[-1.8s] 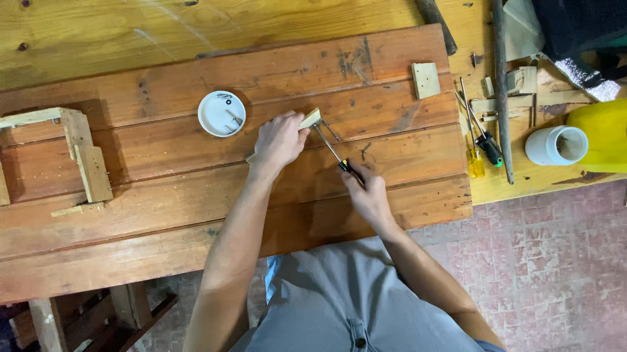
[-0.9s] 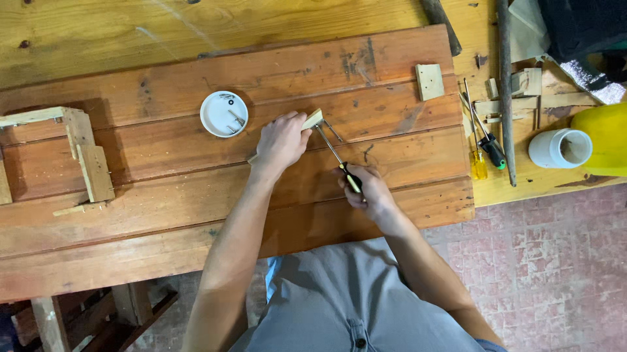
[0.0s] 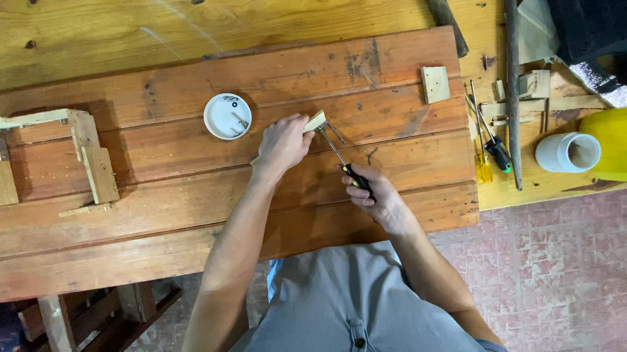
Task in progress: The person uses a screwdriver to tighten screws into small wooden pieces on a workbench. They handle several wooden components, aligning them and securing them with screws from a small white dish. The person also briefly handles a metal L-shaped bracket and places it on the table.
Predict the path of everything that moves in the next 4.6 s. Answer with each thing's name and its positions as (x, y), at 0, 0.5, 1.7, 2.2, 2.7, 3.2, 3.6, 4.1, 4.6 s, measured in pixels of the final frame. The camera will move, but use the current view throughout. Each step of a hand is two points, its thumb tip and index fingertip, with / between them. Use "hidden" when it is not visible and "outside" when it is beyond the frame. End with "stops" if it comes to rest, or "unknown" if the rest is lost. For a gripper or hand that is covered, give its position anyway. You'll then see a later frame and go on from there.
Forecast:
right hand: (352, 165)/(348, 171) (346, 173)/(345, 161) (346, 176)/(344, 163) (358, 167)/(349, 166) (349, 167)/(334, 179) (343, 171)/(342, 184) (344, 172)/(341, 183) (347, 178)/(348, 167) (357, 172)/(354, 167)

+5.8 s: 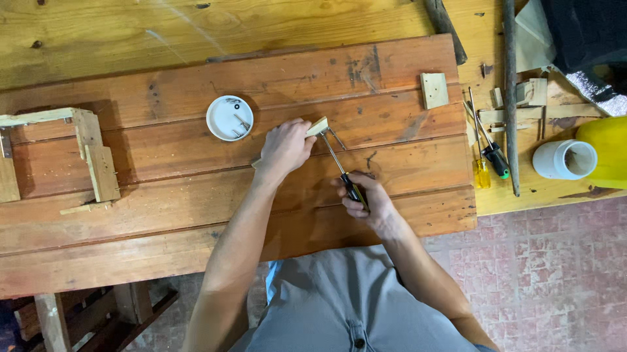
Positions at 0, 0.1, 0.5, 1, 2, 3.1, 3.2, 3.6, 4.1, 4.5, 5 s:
right hand: (349, 175)/(336, 183) (348, 173)/(344, 185) (352, 176)/(356, 162) (353, 174)/(339, 184) (346, 171)/(342, 184) (347, 174)/(346, 184) (348, 176)/(352, 176) (353, 179)/(347, 178) (348, 175)/(345, 183) stops

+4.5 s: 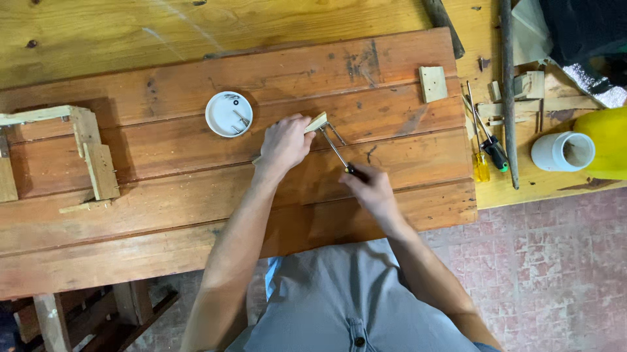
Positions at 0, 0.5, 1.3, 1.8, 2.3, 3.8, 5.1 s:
right hand: (343, 175)/(345, 181) (356, 173)/(343, 178) (365, 166)/(357, 168) (350, 166)/(344, 183) (346, 172)/(356, 163) (350, 181)/(339, 179) (352, 176)/(355, 168)

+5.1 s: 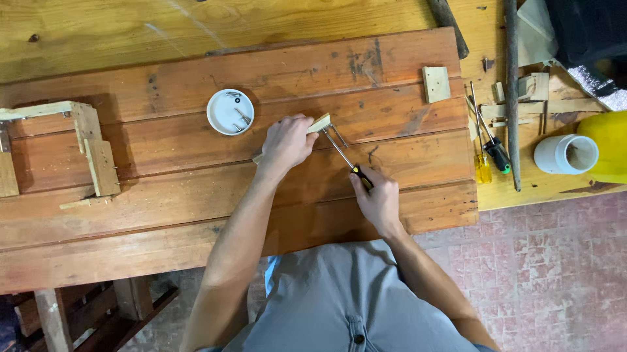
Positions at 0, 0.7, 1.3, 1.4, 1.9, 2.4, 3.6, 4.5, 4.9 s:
right hand: (353, 176)/(356, 168) (352, 184)/(358, 169) (358, 183)/(366, 173) (357, 182)/(364, 172) (353, 182)/(352, 176) (351, 177)/(345, 174) (354, 175)/(349, 172) (349, 178)/(355, 167) (356, 175)/(350, 180)

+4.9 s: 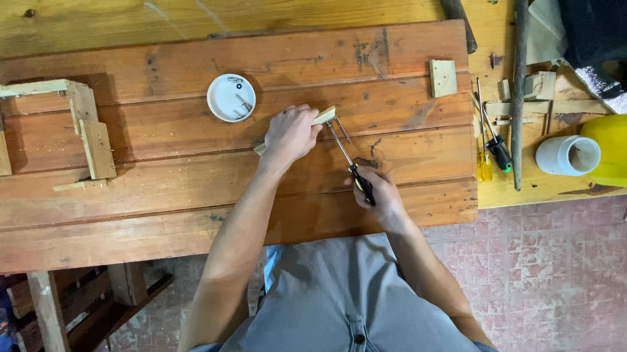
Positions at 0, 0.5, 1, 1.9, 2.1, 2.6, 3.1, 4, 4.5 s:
right hand: (358, 168)/(352, 173) (357, 169)/(358, 159) (358, 169)/(361, 161) (356, 169)/(360, 160) (361, 165)/(351, 176) (360, 168)/(353, 175) (361, 166)/(356, 167) (353, 165)/(348, 167) (356, 165)/(354, 158)

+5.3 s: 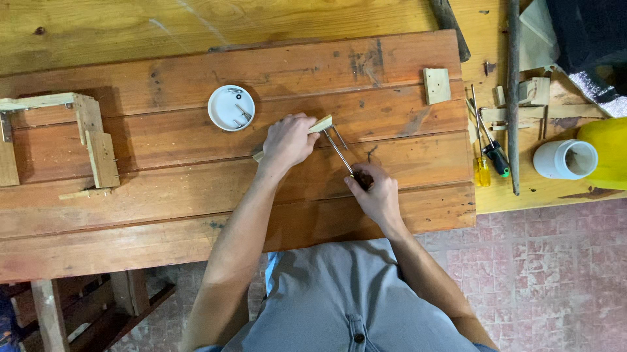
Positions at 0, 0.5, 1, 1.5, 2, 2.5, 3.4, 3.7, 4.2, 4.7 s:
black and yellow screwdriver: (352, 173) (378, 151) (378, 151) (378, 151) (378, 151) (378, 151) (378, 146) (378, 144) (374, 152) (372, 172)
thin wooden piece with metal L-bracket: (311, 129) (311, 128) (310, 131) (310, 136) (302, 142) stops
small metal screw: hidden (329, 135) (329, 135) (321, 142) (312, 149) (236, 121) hidden hidden hidden hidden
left hand: (315, 135)/(311, 135) (315, 136)/(310, 136) (317, 138)/(313, 133) (314, 143)/(316, 129) (278, 137)/(272, 124) (221, 137)/(217, 135) (219, 134)/(214, 128) (308, 142)/(302, 128) (372, 175)/(385, 164) (326, 149)/(326, 136)
right hand: (347, 179)/(353, 168) (372, 159)/(382, 151) (332, 163)/(334, 159) (334, 144)/(334, 139) (323, 154)/(318, 150) (242, 125)/(239, 124) (309, 118)/(305, 117) (372, 147)/(370, 144) (385, 176)/(394, 157) (385, 178)/(379, 174)

